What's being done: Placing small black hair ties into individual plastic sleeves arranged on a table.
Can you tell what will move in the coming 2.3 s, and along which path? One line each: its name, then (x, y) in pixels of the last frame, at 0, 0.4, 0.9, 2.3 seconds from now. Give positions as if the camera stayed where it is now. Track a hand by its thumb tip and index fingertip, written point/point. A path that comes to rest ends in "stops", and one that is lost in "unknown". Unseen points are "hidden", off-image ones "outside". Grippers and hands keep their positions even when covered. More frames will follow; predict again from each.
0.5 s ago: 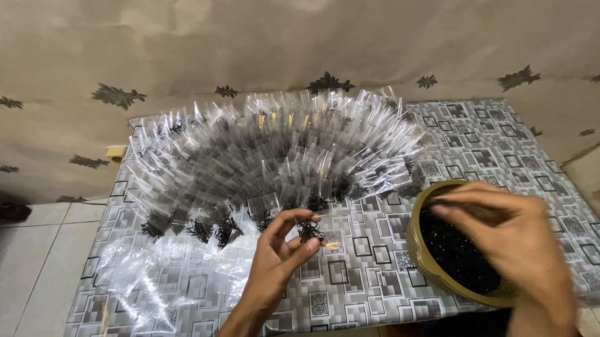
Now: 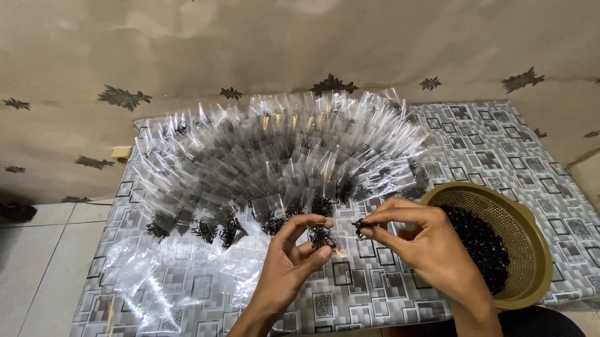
left hand: (332, 249)/(326, 221) (333, 250)/(326, 221) (337, 251)/(329, 222) (326, 235)/(321, 209)
right hand: (366, 235)/(359, 223) (363, 237)/(354, 225) (360, 237)/(353, 220) (350, 219)/(326, 234)

